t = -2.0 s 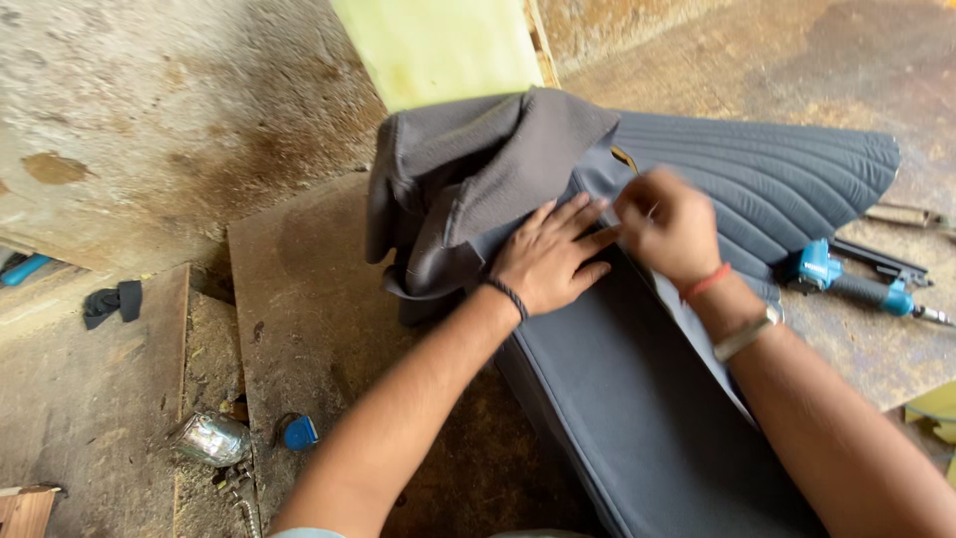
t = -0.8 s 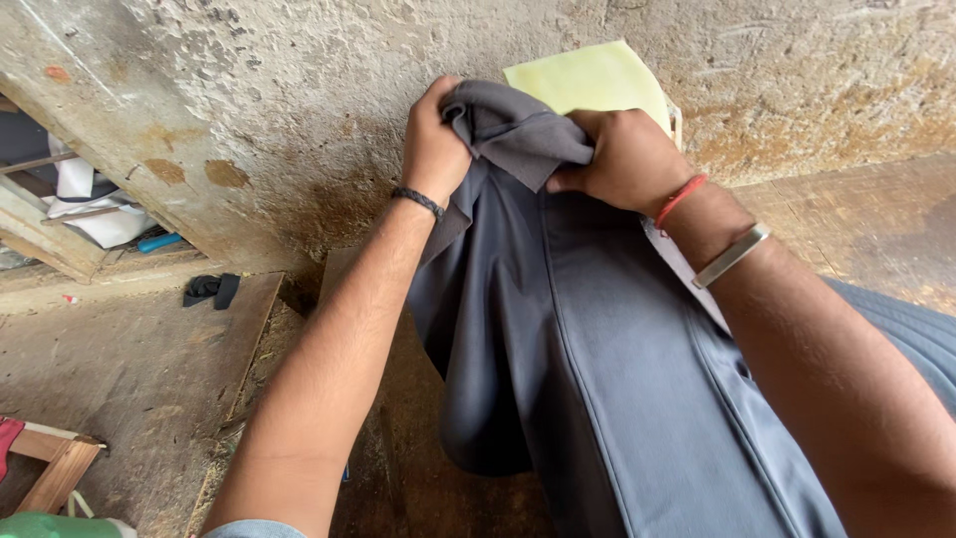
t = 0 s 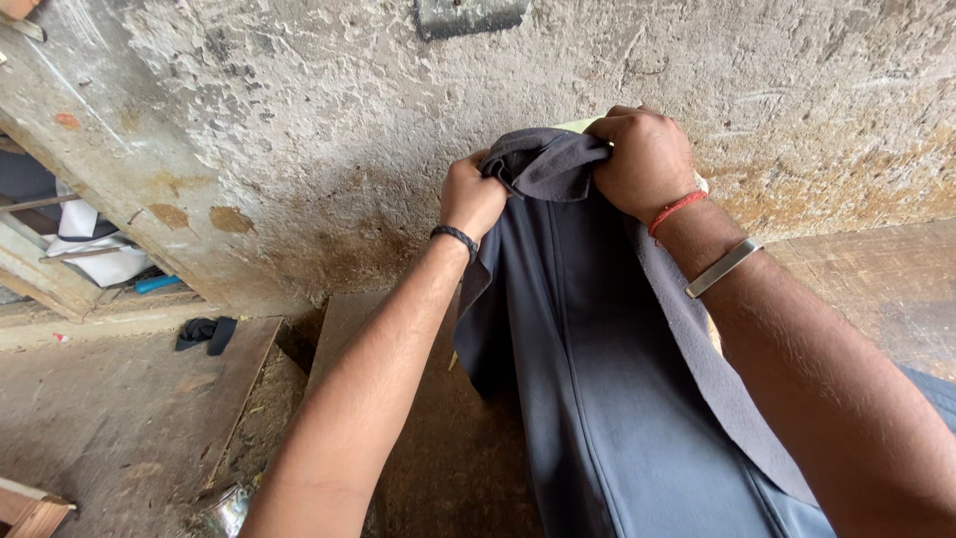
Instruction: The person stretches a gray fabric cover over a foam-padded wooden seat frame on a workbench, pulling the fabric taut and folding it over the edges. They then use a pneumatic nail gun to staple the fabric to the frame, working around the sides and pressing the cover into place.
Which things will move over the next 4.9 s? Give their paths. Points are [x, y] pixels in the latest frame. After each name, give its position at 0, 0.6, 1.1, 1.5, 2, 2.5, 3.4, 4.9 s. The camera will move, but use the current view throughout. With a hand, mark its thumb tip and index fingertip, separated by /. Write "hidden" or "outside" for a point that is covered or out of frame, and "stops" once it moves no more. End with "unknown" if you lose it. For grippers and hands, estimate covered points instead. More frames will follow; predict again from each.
gray fabric cover: [612, 344] [613, 319] [613, 302] [625, 302] [636, 314] [640, 307] [654, 362] [673, 414]
left hand: [510, 168]/[509, 158] [497, 145]/[509, 135] [498, 125]/[514, 119] [515, 112]/[524, 99] [538, 112]/[540, 124] [536, 130]/[543, 135] [633, 341]/[640, 301] [583, 184]/[542, 120]
right hand: [602, 152]/[588, 137] [579, 147]/[585, 127] [561, 142]/[584, 125] [626, 109]/[614, 95] [625, 147]/[646, 135] [681, 113]/[687, 106] [665, 177]/[662, 154] [655, 268]/[665, 255]

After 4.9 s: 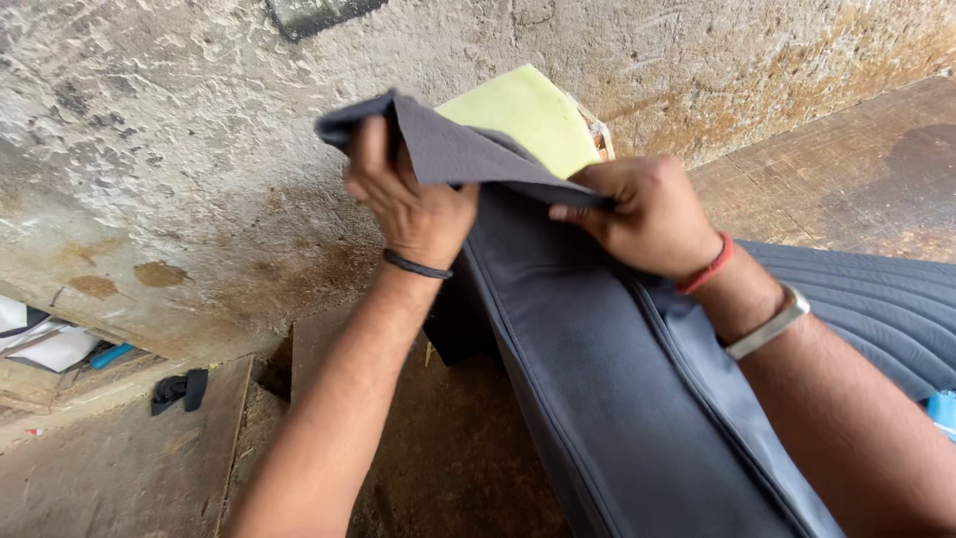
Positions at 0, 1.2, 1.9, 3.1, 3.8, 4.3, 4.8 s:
gray fabric cover: [612, 351] [631, 375] [597, 339] [576, 273] [559, 262] [561, 259] [570, 245]
left hand: [482, 149]/[416, 94] [555, 348]/[561, 287] [542, 181]/[505, 171] [552, 136]/[537, 109] [565, 117]/[566, 78] [512, 71]/[501, 92] [410, 87]/[416, 111]
right hand: [562, 216]/[571, 201] [669, 269]/[639, 248] [607, 193]/[637, 166] [606, 61]/[591, 43] [573, 79]/[561, 91] [569, 77]/[566, 80] [492, 60]/[490, 18]

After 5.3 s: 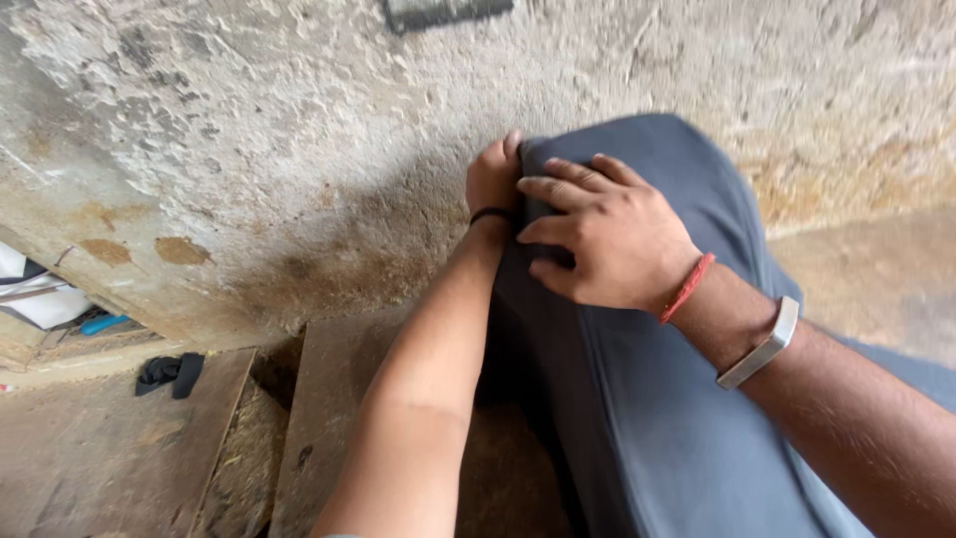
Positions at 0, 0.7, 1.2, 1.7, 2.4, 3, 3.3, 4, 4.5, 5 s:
gray fabric cover: [665, 359] [700, 495] outside outside outside outside outside outside outside [689, 448]
foam-padded wooden seat frame: [665, 359] [665, 359] [665, 359] [665, 359] [665, 359] outside outside outside [660, 516] [608, 430]
left hand: [519, 119]/[518, 147] [532, 451]/[509, 424] outside outside outside outside outside outside outside [813, 505]/[744, 422]
right hand: [539, 264]/[518, 221] outside/[595, 491] outside outside outside outside outside outside outside [745, 349]/[754, 304]

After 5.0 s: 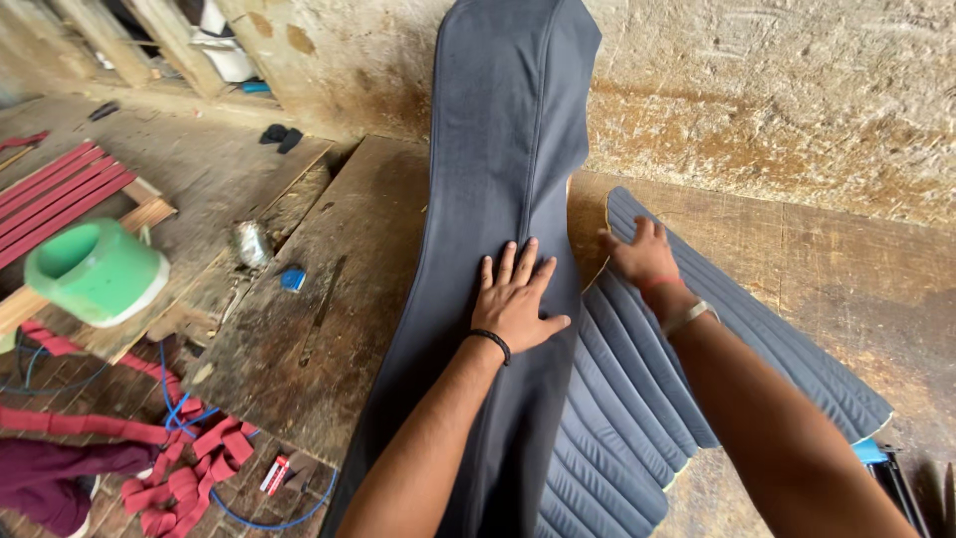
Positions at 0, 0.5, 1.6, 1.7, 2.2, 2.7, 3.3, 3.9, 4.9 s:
gray fabric cover: [515, 269] [507, 247] [469, 314] [464, 325] [408, 359] [511, 326] [563, 316] [565, 315] [531, 384]
foam-padded wooden seat frame: [500, 269] [493, 252] [484, 304] [482, 315] [421, 342] [505, 306] [554, 296] [559, 300] [512, 366]
left hand: [563, 323]/[549, 258] [554, 298]/[555, 255] [408, 388]/[384, 343] [406, 405]/[376, 358] [408, 530]/[341, 460] [546, 433]/[495, 378] [575, 425]/[512, 392] [541, 436]/[526, 447] outside
right hand: [598, 230]/[640, 213] [651, 217]/[658, 188] [484, 289]/[523, 233] [483, 299]/[519, 241] [434, 340]/[449, 282] [551, 287]/[556, 275] [611, 369]/[642, 316] [605, 400]/[630, 329] [495, 515]/[490, 419]

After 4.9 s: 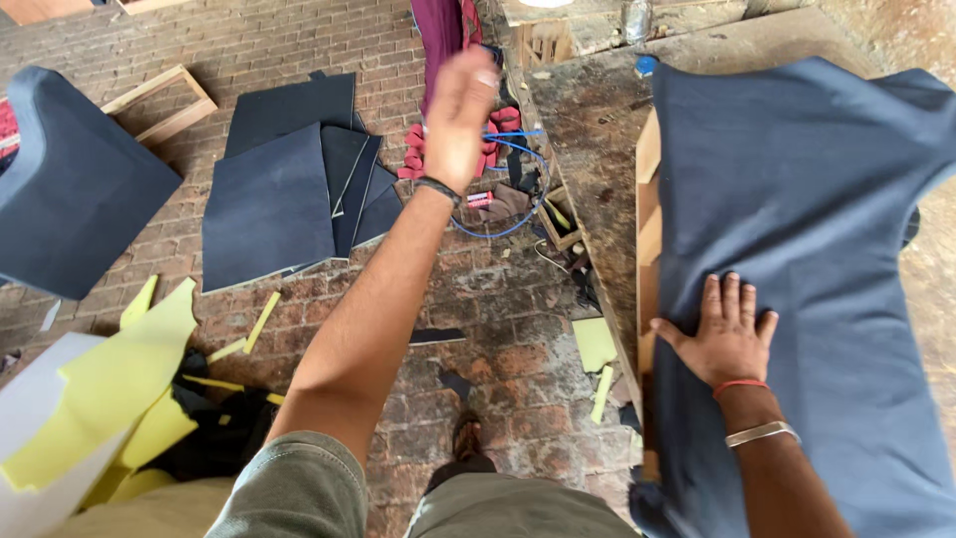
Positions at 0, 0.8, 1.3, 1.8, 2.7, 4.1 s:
gray fabric cover: [792, 276] [720, 180] [746, 185] [790, 198] [775, 261] [784, 246]
foam-padded wooden seat frame: [754, 276] [672, 226] [695, 212] [753, 214] [756, 261] [767, 254]
left hand: [486, 79]/[484, 58] [509, 197]/[521, 194] [513, 88]/[493, 47] outside [709, 170]/[700, 180] [611, 214]/[618, 216]
right hand: [655, 319]/[718, 272] [646, 260]/[712, 218] [645, 172]/[697, 136] [647, 180]/[691, 141] [657, 191]/[700, 181] [597, 236]/[641, 226]

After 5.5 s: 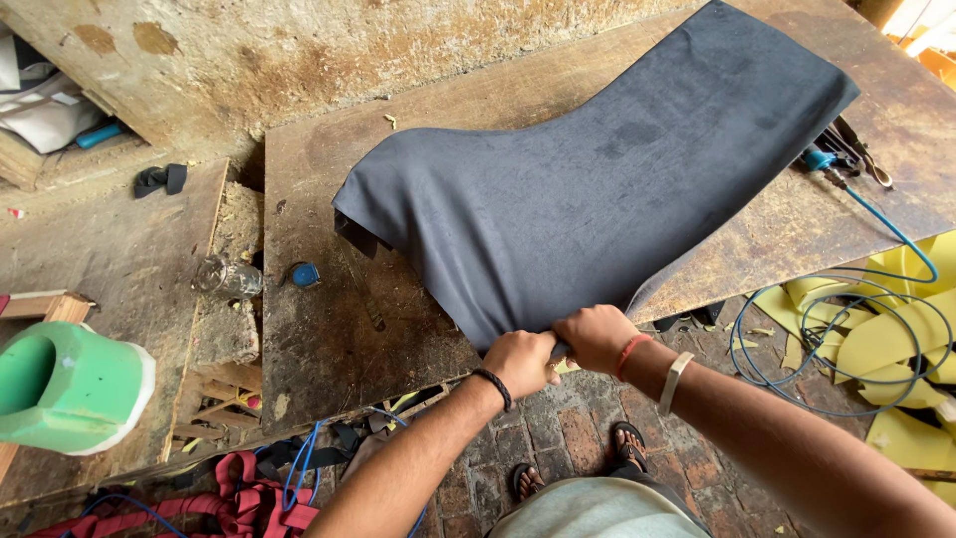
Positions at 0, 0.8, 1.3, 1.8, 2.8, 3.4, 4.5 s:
gray fabric cover: [590, 187] [613, 202] [586, 159] [570, 132] [552, 145] [533, 164] [574, 156]
foam-padded wooden seat frame: [590, 194] [608, 222] [578, 204] [571, 163] [548, 176] stops
blue pneumatic nail gun: [825, 155] [825, 155] [825, 155] [822, 101] [779, 123] stops
left hand: [559, 375]/[547, 355] [535, 387]/[539, 386] [543, 346]/[545, 342] [600, 295]/[604, 291] [594, 280]/[586, 259] [592, 251]/[589, 245] [592, 283]/[595, 283]
right hand: [566, 354]/[568, 341] [649, 300]/[680, 264] [626, 190]/[678, 178] [729, 135]/[756, 122] [620, 246]/[591, 241] [610, 251]/[612, 242] [622, 293]/[628, 291]

